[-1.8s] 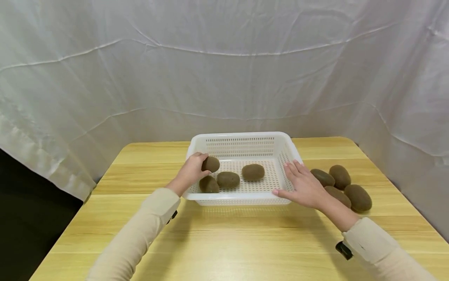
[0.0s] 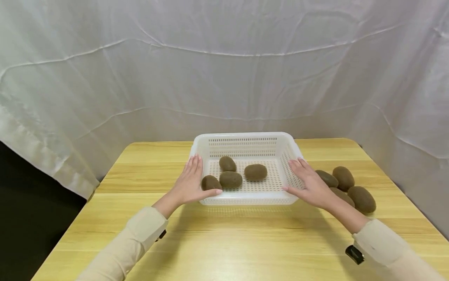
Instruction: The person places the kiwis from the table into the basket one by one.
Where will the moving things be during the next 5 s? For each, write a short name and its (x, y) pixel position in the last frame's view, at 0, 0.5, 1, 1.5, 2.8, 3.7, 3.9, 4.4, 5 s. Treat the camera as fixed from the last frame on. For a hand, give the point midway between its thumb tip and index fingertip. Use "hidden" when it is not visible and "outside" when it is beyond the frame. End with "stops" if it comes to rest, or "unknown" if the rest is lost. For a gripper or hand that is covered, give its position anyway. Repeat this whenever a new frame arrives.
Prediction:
brown kiwi: (342, 198) (342, 198) (342, 198) (337, 200) (332, 201) (332, 181) (331, 175) (323, 163) (300, 165)
right hand: (288, 173) (317, 173) (329, 189) (335, 196) (333, 199) (333, 181) (334, 174) (326, 163) (301, 164)

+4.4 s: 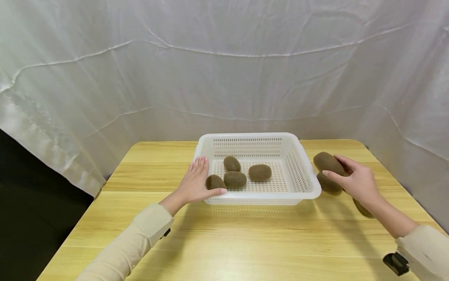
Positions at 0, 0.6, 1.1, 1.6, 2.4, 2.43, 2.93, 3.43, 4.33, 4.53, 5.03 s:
brown kiwi: (328, 164) (305, 165) (288, 169) (273, 180) (266, 186) stops
right hand: (331, 164) (306, 164) (289, 169) (274, 179) (286, 166) (288, 164) (307, 159) (323, 162) (332, 175) (332, 177) (328, 179)

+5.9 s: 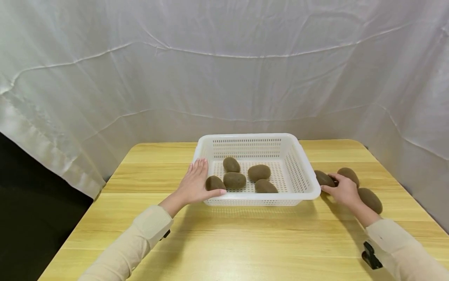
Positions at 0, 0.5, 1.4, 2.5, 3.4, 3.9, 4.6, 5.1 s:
brown kiwi: (325, 180) (324, 173) (326, 161) (300, 161) (279, 176) (281, 176) (282, 183) (282, 183)
right hand: (326, 181) (328, 173) (331, 161) (304, 162) (282, 176) (284, 172) (303, 163) (320, 165)

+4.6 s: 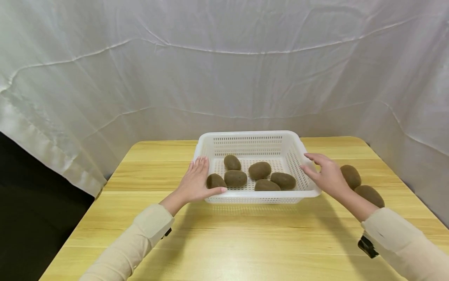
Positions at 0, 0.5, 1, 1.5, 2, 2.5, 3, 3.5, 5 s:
brown kiwi: (370, 196) (370, 196) (370, 196) (370, 196) (370, 196) (370, 196) (370, 196) (370, 199) (366, 181)
right hand: (304, 160) (321, 163) (334, 166) (349, 174) (361, 181) (367, 188) (371, 192) (370, 195) (369, 179)

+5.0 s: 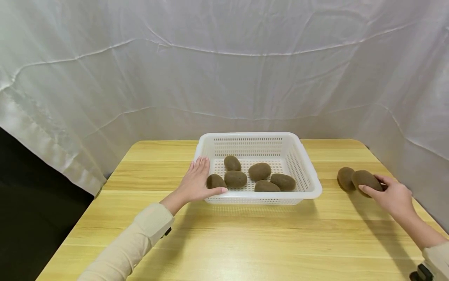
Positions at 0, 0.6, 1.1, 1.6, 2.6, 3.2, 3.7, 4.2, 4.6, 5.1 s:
brown kiwi: (366, 183) (352, 166) (333, 157) (314, 154) (288, 159) (285, 166) (273, 161) stops
right hand: (368, 181) (353, 164) (335, 155) (316, 152) (290, 158) (286, 159) (298, 156) (313, 158) (325, 159) (337, 162)

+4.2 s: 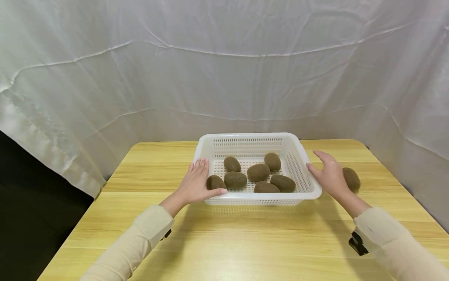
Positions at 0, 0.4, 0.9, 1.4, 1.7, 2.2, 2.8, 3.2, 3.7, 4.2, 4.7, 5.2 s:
brown kiwi: (351, 179) (351, 179) (351, 179) (351, 179) (345, 176) (347, 176) (347, 178) (344, 177) (342, 170) (340, 165) (331, 160) (312, 161)
right hand: (312, 158) (325, 159) (336, 162) (343, 168) (348, 172) (351, 176) (353, 178) (349, 177) (346, 171) (344, 163) (334, 157) (312, 158)

